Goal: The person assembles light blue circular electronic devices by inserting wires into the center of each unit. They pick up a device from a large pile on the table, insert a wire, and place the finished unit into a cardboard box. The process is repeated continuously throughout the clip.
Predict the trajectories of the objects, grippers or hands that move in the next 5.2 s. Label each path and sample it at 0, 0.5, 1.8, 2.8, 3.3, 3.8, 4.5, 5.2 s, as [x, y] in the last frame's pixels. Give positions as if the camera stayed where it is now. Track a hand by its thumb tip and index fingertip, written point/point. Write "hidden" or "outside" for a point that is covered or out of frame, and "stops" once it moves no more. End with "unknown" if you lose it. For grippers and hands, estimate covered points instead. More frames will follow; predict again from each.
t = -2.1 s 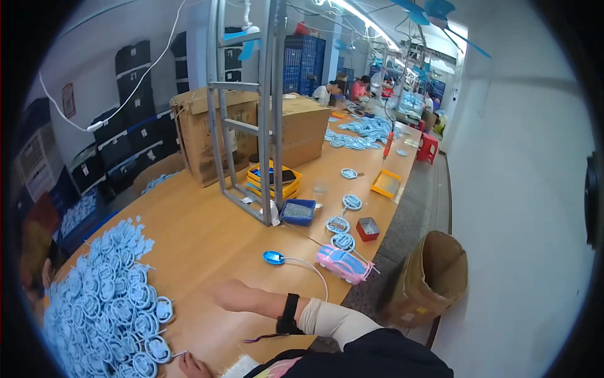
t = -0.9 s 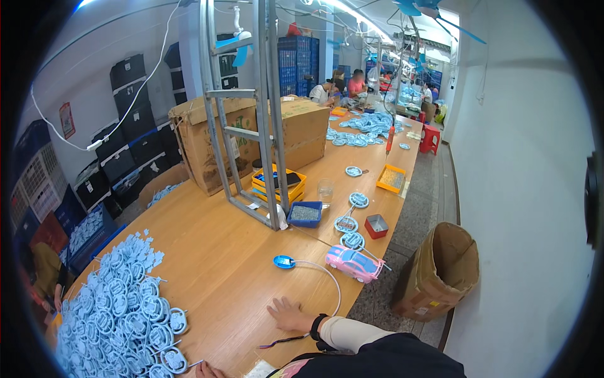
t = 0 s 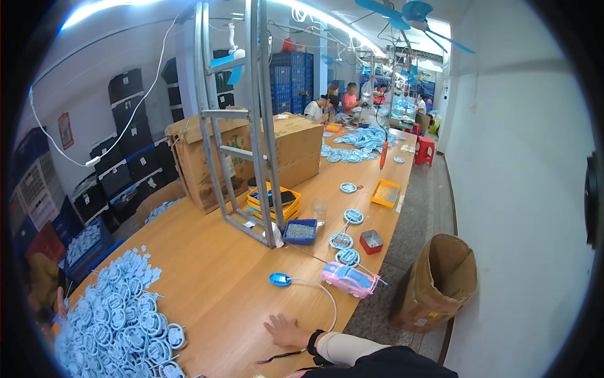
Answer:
left hand: outside/[203, 377] outside/[203, 377] outside outside/[200, 377] outside/[200, 377] outside [217, 377]/[201, 371] [227, 353]/[214, 344]

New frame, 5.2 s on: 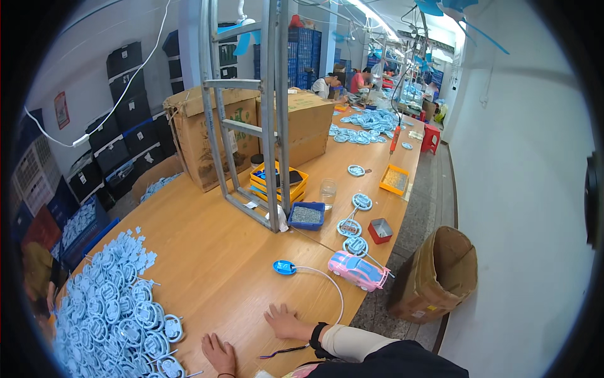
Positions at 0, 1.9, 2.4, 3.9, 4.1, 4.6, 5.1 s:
right hand: [277, 333]/[267, 312] [269, 326]/[266, 314] [296, 324]/[286, 309] [296, 323]/[291, 314] [265, 301]/[262, 290] [194, 172]/[194, 167] [184, 100]/[187, 88]

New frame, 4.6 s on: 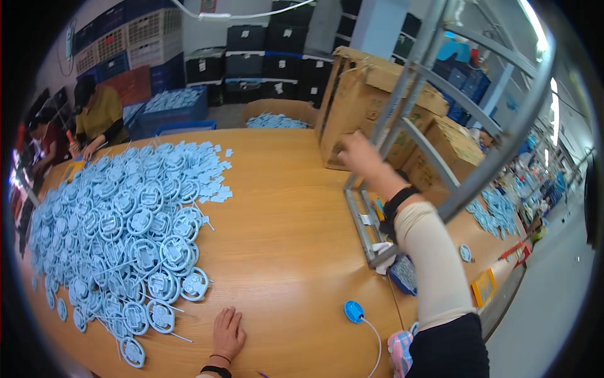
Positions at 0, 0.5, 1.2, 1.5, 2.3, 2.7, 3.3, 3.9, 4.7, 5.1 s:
large cardboard box of blue remotes: [373, 115] [365, 109] [360, 111] [361, 106] [335, 108] [321, 112] [303, 85] [331, 103] [322, 156] [310, 165]
left hand: [240, 329]/[239, 315] [242, 333]/[242, 318] [242, 333]/[241, 319] [242, 331]/[241, 317] [241, 331]/[241, 317] [242, 334]/[242, 319] [243, 328]/[242, 315] [238, 201]/[204, 164] [266, 202]/[234, 173] [237, 206]/[233, 197]
right hand: [344, 150]/[347, 145] [374, 64]/[383, 54] [364, 74]/[376, 75] [364, 88]/[375, 88] [368, 90]/[374, 89] [311, 68]/[321, 62] [296, 131]/[292, 129] [298, 210]/[300, 196] [335, 219]/[349, 212] [342, 204]/[353, 198]

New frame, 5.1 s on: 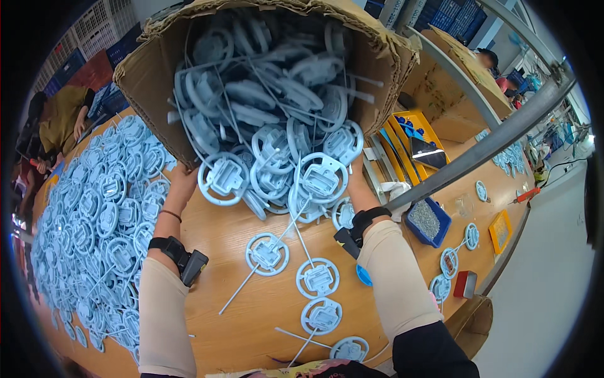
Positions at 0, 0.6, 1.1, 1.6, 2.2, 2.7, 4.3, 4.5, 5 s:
white test cable with blue plug and red and blue leads: [381, 352] [381, 352] [381, 352] [381, 352] [381, 352] [388, 373] [377, 342] [379, 343] [374, 342]
light blue steering-wheel remote: [267, 254] [245, 261] [241, 268] stops
light blue steering-wheel remote: [349, 352] [349, 352] [350, 350] [348, 344] [297, 375] [262, 377] [249, 370] [253, 373] [250, 375]
left hand: [203, 166]/[198, 155] [243, 264]/[231, 244] [256, 317]/[245, 296] [276, 350]/[275, 335] [281, 367]/[288, 335] [238, 372]/[220, 344] [224, 364]/[234, 355] [227, 369]/[239, 354] [227, 372]/[244, 355]
right hand: [334, 137]/[347, 128] [338, 220]/[340, 213] [335, 347]/[340, 334] [340, 343]/[345, 325] [297, 370]/[297, 364] outside [280, 374]/[280, 366] stops

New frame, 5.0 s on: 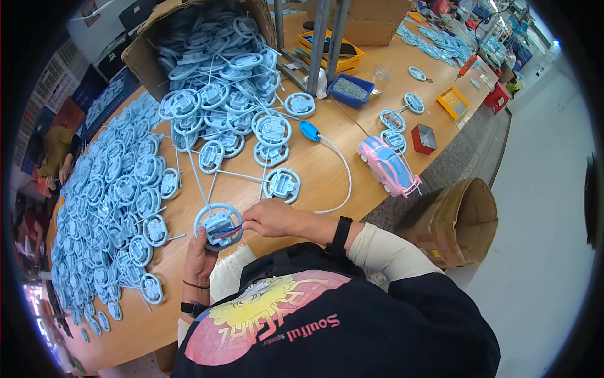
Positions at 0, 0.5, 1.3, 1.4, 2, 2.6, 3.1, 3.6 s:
white test cable with blue plug and red and blue leads: [344, 201] [361, 194] [346, 183] [345, 182] [346, 184] [343, 199] stops
light blue steering-wheel remote: [218, 226] [99, 196] hidden hidden hidden hidden hidden hidden
light blue steering-wheel remote: [281, 185] [280, 184] [221, 216] [205, 218] [214, 214] [213, 223] [208, 213] [212, 209]
left hand: [198, 227]/[216, 218] [108, 217]/[119, 205] [212, 221]/[217, 212] [195, 221]/[200, 212] [194, 215]/[202, 211] [189, 220]/[208, 212] [183, 213]/[200, 204] [188, 209]/[207, 201]
right hand: [245, 227]/[249, 225] [274, 200]/[273, 187] [238, 211]/[240, 203] [238, 211]/[242, 207] [236, 212]/[245, 209] [234, 221]/[241, 216] [231, 216]/[238, 212] [236, 214]/[242, 210]

